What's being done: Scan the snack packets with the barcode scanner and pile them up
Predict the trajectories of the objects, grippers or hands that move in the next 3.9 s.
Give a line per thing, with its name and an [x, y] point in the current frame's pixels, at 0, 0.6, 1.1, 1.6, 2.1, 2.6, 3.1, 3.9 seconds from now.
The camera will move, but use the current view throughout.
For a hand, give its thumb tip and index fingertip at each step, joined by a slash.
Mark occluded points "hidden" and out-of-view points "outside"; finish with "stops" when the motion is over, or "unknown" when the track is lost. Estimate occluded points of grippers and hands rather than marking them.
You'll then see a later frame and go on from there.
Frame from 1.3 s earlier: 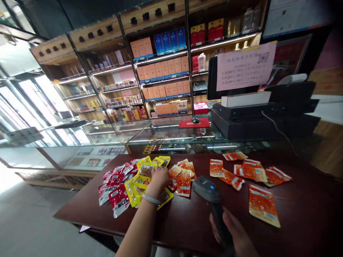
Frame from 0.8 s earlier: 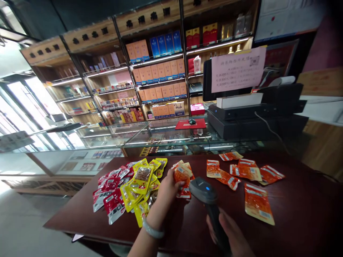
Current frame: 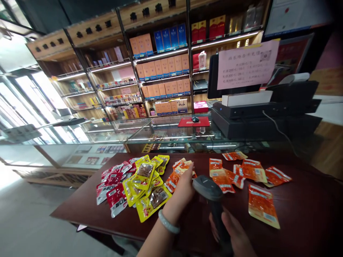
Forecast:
orange snack packet: [173, 181] [182, 176] [190, 178] [228, 170] [228, 170] [228, 170] hidden hidden
orange snack packet: hidden hidden hidden [188, 178] [188, 177] [193, 178] [222, 168] [222, 168]
left hand: [198, 183]/[194, 165] [183, 187]/[174, 175] [189, 192]/[183, 176] [189, 182]/[182, 173] [186, 190]/[182, 184] [191, 194]/[190, 185] [194, 174]/[195, 165] [185, 179]/[181, 176]

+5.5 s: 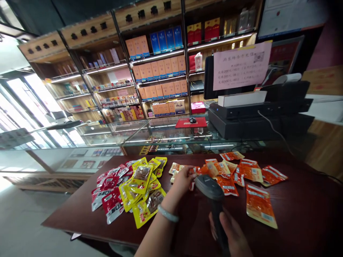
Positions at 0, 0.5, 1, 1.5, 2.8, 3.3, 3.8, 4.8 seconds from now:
barcode scanner: [213, 198] [213, 196] [210, 199] [206, 200] [209, 198] [202, 204] [208, 199] [209, 198]
orange snack packet: [206, 171] [218, 177] [218, 177] [218, 177] [218, 177] [218, 177] [218, 177] hidden
orange snack packet: hidden [190, 172] [186, 167] hidden [202, 158] stops
orange snack packet: hidden [185, 186] [185, 186] [185, 186] [184, 171] [181, 169] [191, 167] [212, 170]
orange snack packet: hidden hidden hidden hidden hidden hidden [175, 169] [187, 175]
left hand: [192, 176]/[191, 169] [186, 179]/[181, 169] [179, 167]/[181, 168] unknown
right hand: [221, 212]/[212, 215] [221, 211]/[212, 216] [218, 213]/[209, 215] [218, 215]/[208, 216] [218, 211]/[210, 223] [212, 218]/[203, 215] [217, 213]/[208, 212] [216, 211]/[209, 219]

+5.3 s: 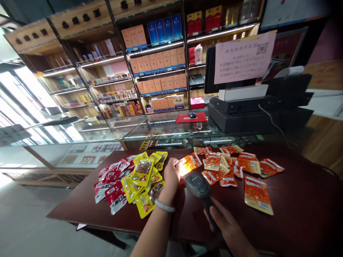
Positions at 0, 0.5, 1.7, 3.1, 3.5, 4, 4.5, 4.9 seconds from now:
barcode scanner: [202, 193] [216, 188] [180, 169] [192, 162] stops
yellow snack packet: [143, 169] [143, 169] [144, 166] [191, 174] stops
yellow snack packet: hidden hidden [160, 159] [160, 159] [160, 159] [160, 159] [171, 161] [179, 161]
right hand: [212, 204]/[204, 198] [223, 200]/[216, 202] [186, 174]/[185, 181] [196, 166]/[192, 165] [195, 167]/[191, 166] [196, 165]/[190, 163] stops

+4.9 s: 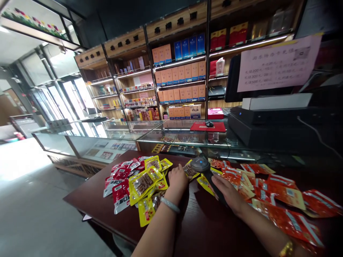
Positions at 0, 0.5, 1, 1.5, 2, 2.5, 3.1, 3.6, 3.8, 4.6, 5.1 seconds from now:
barcode scanner: [205, 171] [206, 170] [205, 172] [196, 183] [184, 193] [200, 203] [226, 207] [207, 212] [205, 214] [218, 219] [223, 220]
yellow snack packet: [190, 170] [185, 164] [194, 168] [204, 172] stops
yellow snack packet: [144, 183] [144, 183] [144, 183] [148, 178] [145, 168] [180, 169] [211, 177] [220, 193] stops
yellow snack packet: hidden hidden hidden hidden [156, 182] [156, 182] [156, 182] [156, 182] [157, 180] [165, 186] [189, 206]
left hand: [190, 178]/[181, 167] [184, 169]/[180, 168] unknown
right hand: [211, 176]/[204, 174] [212, 175]/[205, 176] [211, 177]/[206, 173] [205, 187]/[199, 185] [193, 199]/[188, 193] [210, 213]/[200, 209] [234, 219]/[229, 225] [214, 224]/[209, 220] [214, 225]/[208, 218] [229, 234]/[221, 231] [234, 235]/[225, 229]

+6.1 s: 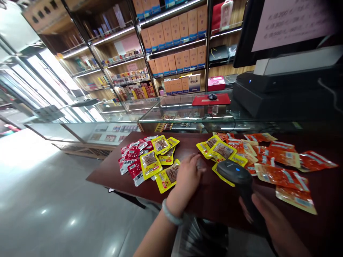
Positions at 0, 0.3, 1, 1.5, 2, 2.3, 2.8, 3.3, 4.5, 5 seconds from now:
barcode scanner: [240, 182] [235, 182] [240, 184] [244, 183] [221, 181] [219, 180] [215, 172] [236, 168] [211, 172] [213, 171]
yellow snack packet: [169, 176] [177, 173] [206, 164] [222, 149] [228, 157] stops
yellow snack packet: [150, 163] [150, 163] [150, 163] [150, 163] [150, 164] [153, 163] [184, 162] [223, 145] [253, 165] [253, 165]
yellow snack packet: [161, 144] [161, 144] [161, 144] [161, 144] [161, 144] [161, 144] [161, 144] [161, 144] [167, 149] [190, 148]
left hand: [202, 169]/[199, 154] [174, 178]/[167, 169] [198, 164]/[197, 160] [214, 161]/[213, 146] [150, 163]/[138, 166] [153, 162]/[148, 162] [181, 162]/[176, 162] [213, 147]/[209, 142] [161, 144]/[161, 146] unknown
right hand: [252, 192]/[243, 193] [246, 192]/[238, 188] [256, 193]/[243, 188] [258, 197]/[248, 194] [232, 193]/[226, 189] [230, 189]/[222, 186] [227, 180]/[217, 175] [244, 178]/[236, 183] [220, 180]/[213, 178] [221, 178]/[212, 180]

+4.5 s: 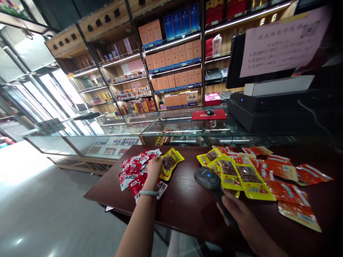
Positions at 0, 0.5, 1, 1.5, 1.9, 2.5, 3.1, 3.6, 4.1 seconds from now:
barcode scanner: [213, 186] [215, 185] [246, 183] [289, 188] [284, 191] [265, 183] [232, 183] [222, 181] hidden
yellow snack packet: [169, 163] [192, 163] [222, 162] [244, 161] [246, 155] [236, 151] [263, 190] stops
yellow snack packet: [177, 156] [177, 156] [177, 156] [177, 156] [177, 156] [177, 156] [175, 158] [182, 148] [220, 150]
right hand: [223, 195]/[216, 193] [224, 193]/[215, 196] [257, 194]/[252, 206] [303, 203]/[287, 208] [302, 205]/[291, 214] [278, 194]/[269, 203] [241, 193]/[234, 193] [232, 191]/[223, 189] unknown

